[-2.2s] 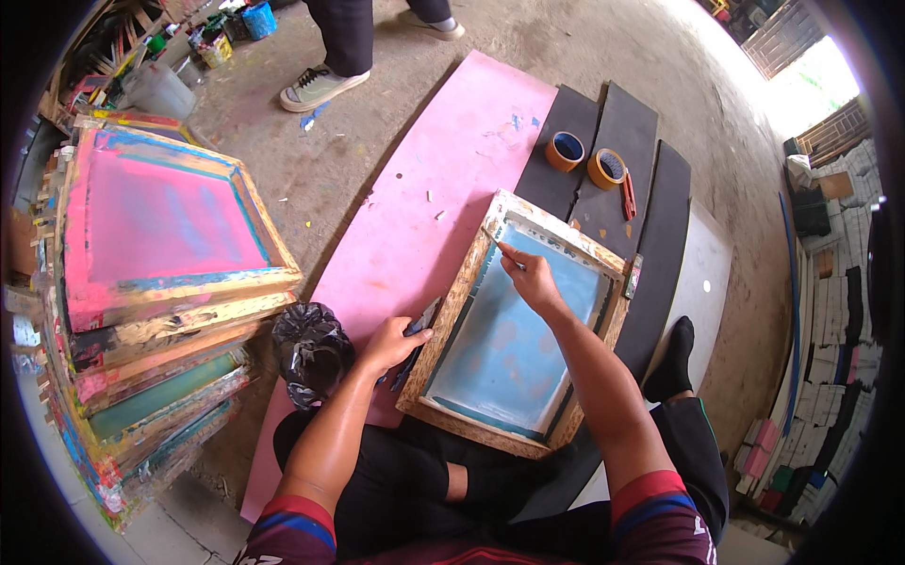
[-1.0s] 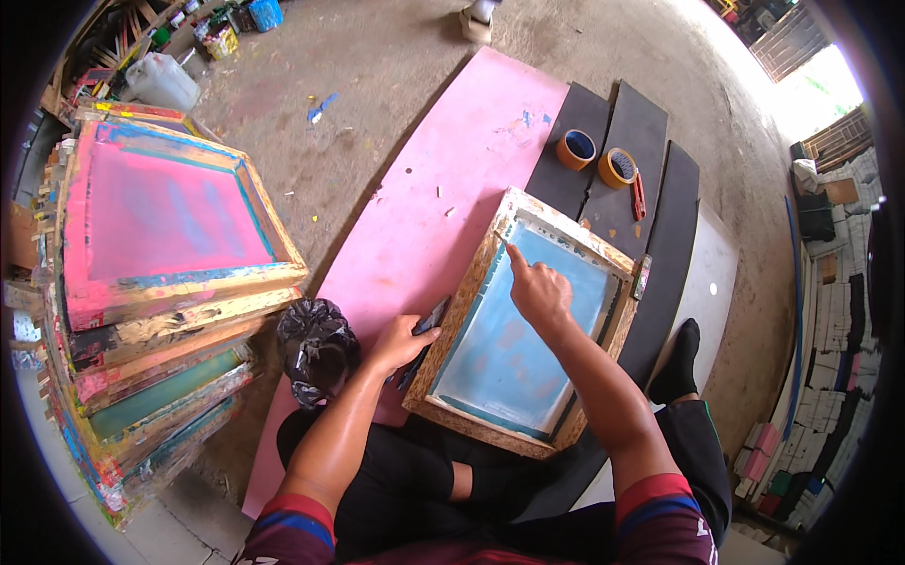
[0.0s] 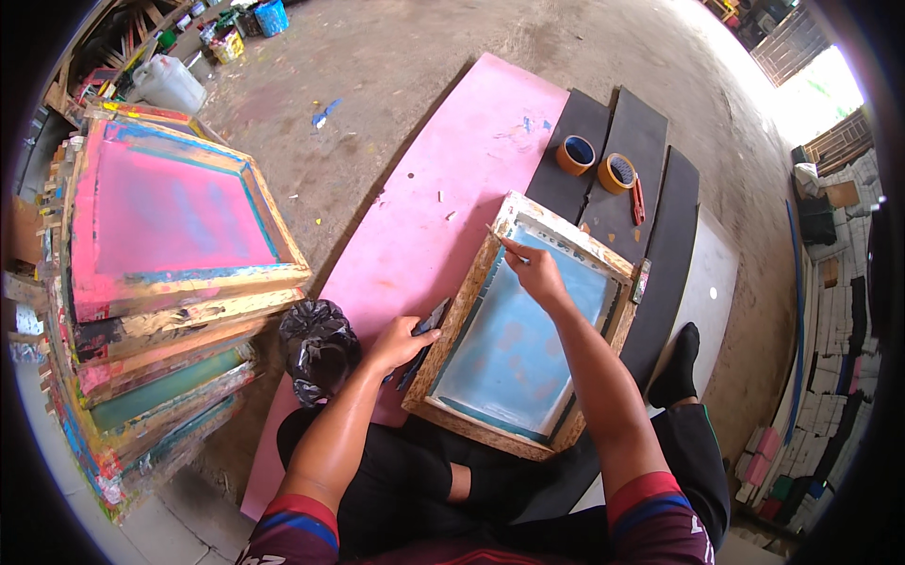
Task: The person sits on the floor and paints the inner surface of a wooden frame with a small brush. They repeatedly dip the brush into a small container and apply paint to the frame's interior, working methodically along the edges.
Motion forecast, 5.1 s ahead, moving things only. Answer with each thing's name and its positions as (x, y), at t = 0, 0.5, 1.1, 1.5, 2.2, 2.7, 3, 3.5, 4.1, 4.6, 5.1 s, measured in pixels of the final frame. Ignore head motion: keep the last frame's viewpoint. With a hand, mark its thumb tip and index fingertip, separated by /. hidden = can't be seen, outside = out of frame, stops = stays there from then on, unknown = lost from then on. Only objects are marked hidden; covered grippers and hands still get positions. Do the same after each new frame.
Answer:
small thin brush: (503, 242) (507, 252) (513, 262) (504, 254) (514, 259) (504, 247) (511, 238) (506, 234) (507, 237) (517, 244) (508, 239)
right hand: (506, 257)/(504, 242) (517, 275)/(514, 257) (509, 268)/(507, 250) (510, 272)/(507, 252) (515, 267)/(511, 253) (514, 255)/(506, 249) (522, 259)/(518, 241) (516, 258)/(513, 241) (514, 255)/(513, 236) (516, 248)/(511, 240) (515, 264)/(513, 247)

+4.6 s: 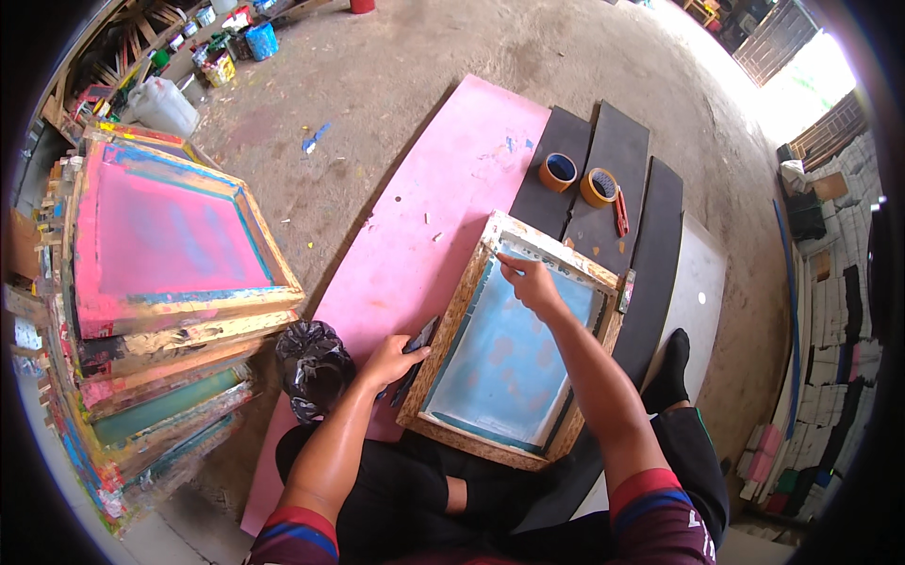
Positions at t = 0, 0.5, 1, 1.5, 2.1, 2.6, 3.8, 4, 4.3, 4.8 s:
small thin brush: (503, 261) (495, 257) (495, 264) (499, 251) (495, 248) (504, 254) (500, 244) stops

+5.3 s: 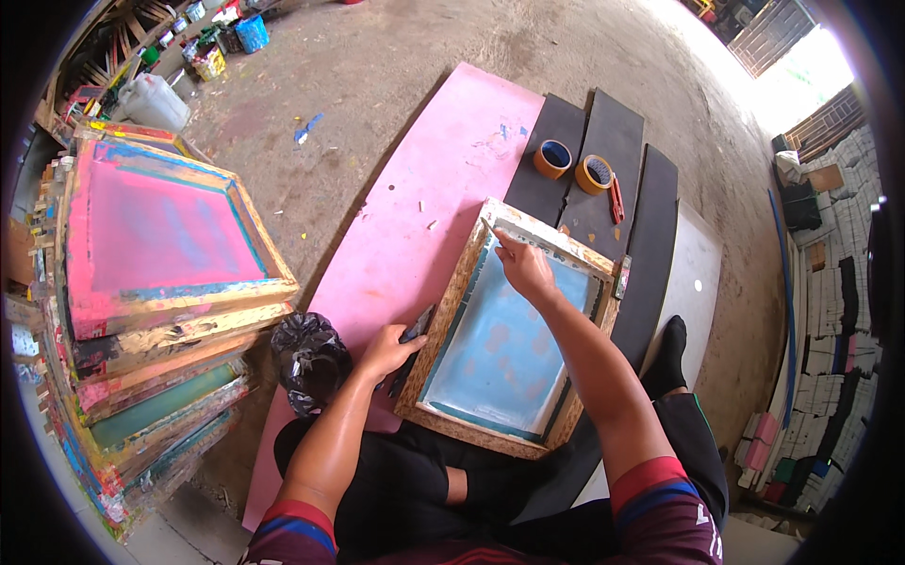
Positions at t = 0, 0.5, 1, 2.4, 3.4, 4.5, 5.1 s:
right hand: (499, 249)/(500, 230) (502, 241)/(501, 227) (506, 248)/(502, 228) (503, 255)/(499, 241) (500, 251)/(499, 233) (502, 260)/(498, 245) (503, 263)/(501, 249)

